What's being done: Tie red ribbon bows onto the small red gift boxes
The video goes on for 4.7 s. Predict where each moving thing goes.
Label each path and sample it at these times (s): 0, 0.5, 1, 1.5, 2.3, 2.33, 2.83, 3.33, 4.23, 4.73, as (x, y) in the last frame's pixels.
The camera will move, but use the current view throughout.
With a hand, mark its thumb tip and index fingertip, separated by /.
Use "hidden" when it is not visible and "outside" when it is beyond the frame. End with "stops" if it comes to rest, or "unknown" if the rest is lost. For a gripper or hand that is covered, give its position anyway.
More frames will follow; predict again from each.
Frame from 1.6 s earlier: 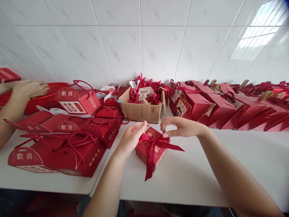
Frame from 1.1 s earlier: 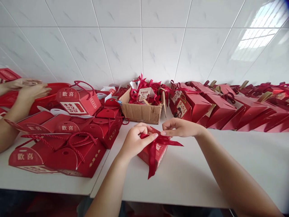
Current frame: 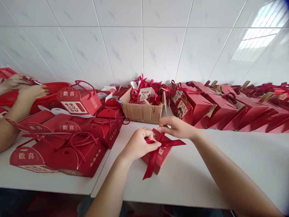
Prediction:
left hand: (160, 144)/(147, 144) (154, 127)/(150, 139) (139, 137)/(148, 129) (151, 142)/(159, 133) stops
right hand: (158, 130)/(167, 131) (162, 123)/(160, 122) (174, 141)/(185, 145) (175, 156)/(185, 159) outside outside (166, 205)/(150, 178) unknown

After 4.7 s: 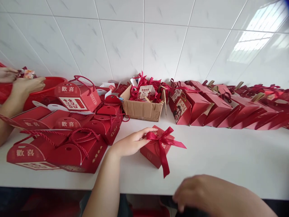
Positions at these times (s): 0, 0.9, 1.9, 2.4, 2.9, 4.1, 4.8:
red gift box with tied bow: (157, 147) (243, 135) stops
red gift box with cord handles: (79, 98) (79, 98) (79, 98) (77, 100) (125, 117) (152, 132) (153, 135)
left hand: (153, 138)/(158, 130) (154, 141)/(151, 134) (75, 132)/(80, 126) outside (8, 135)/(22, 130) (154, 138)/(149, 123) (154, 136)/(146, 124)

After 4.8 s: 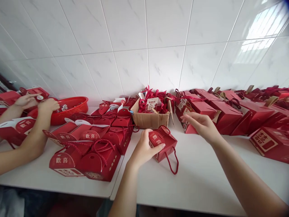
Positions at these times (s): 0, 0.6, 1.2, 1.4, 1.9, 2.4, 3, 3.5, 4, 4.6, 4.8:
red gift box with cord handles: (163, 143) (166, 147) (167, 148) (167, 148) (166, 147) (166, 147) (166, 147) (166, 148) (160, 145) (162, 146) (163, 147)
red satin ribbon: hidden hidden hidden hidden hidden hidden hidden hidden (212, 165) (195, 161) (195, 161)
left hand: (163, 144)/(155, 133) (163, 140)/(160, 136) (162, 141)/(164, 147) (161, 142)/(163, 148) (161, 142)/(163, 148) (161, 142)/(163, 148) (161, 142)/(163, 148) (162, 141)/(163, 148) (154, 135)/(156, 132) (159, 140)/(164, 137) (160, 142)/(165, 138)
right hand: (184, 117)/(181, 122) (162, 107)/(164, 115) (167, 102)/(160, 100) (165, 105)/(161, 110) (163, 108)/(165, 116) (162, 109)/(160, 112) unknown

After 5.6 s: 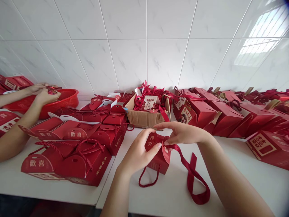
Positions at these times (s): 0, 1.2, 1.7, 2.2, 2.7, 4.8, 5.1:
red satin ribbon: (192, 171) (173, 144) (187, 131) (168, 150) (166, 150) (139, 141) (138, 140)
left hand: (159, 142)/(159, 132) (154, 142)/(153, 134) (150, 137)/(149, 131) (143, 132)/(142, 127) (143, 133)/(142, 127) (65, 132)/(72, 148) (64, 133)/(66, 147)
right hand: (166, 144)/(153, 128) (183, 111)/(182, 114) (239, 93)/(236, 98) (153, 135)/(157, 140) (153, 135)/(155, 141) (179, 142)/(184, 145) (179, 134)/(195, 138)

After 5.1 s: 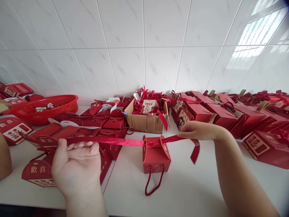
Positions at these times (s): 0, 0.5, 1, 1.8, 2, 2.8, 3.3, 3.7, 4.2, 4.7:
red gift box with cord handles: (156, 155) (156, 155) (172, 156) (171, 158) (170, 159) (177, 155) stops
red satin ribbon: (138, 143) (148, 142) (171, 138) (168, 141) (167, 141) (171, 136) stops
left hand: (69, 137)/(70, 151) (86, 103)/(84, 108) (141, 76)/(144, 92) (162, 92)/(161, 84) (168, 94)/(164, 83) (167, 94)/(163, 88) (167, 91)/(162, 88) (164, 87)/(161, 89) (163, 86)/(160, 87) (167, 88)/(163, 89)
right hand: (177, 136)/(192, 139) (199, 110)/(196, 120) (219, 91)/(207, 108) (204, 104)/(209, 93) (202, 105)/(207, 93) (207, 104)/(212, 90) (207, 104)/(214, 88) (209, 104)/(215, 89) stops

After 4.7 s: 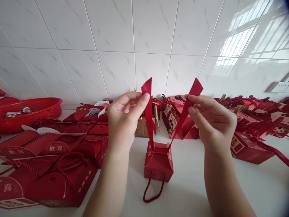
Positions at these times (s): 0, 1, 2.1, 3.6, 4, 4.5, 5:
red satin ribbon: (152, 144) (152, 142) (172, 118) (163, 125) (164, 124) (163, 120) (165, 120)
left hand: (149, 96)/(146, 97) (157, 100)/(154, 99) (174, 114)/(167, 109) (168, 112)/(167, 123) (163, 124)/(169, 126) (160, 118)/(161, 115) (150, 114)/(155, 112)
right hand: (190, 111)/(191, 98) (186, 110)/(187, 101) (177, 114)/(178, 125) (177, 125)/(168, 127) (176, 123)/(168, 124) (177, 125)/(168, 123) (186, 132)/(176, 130)

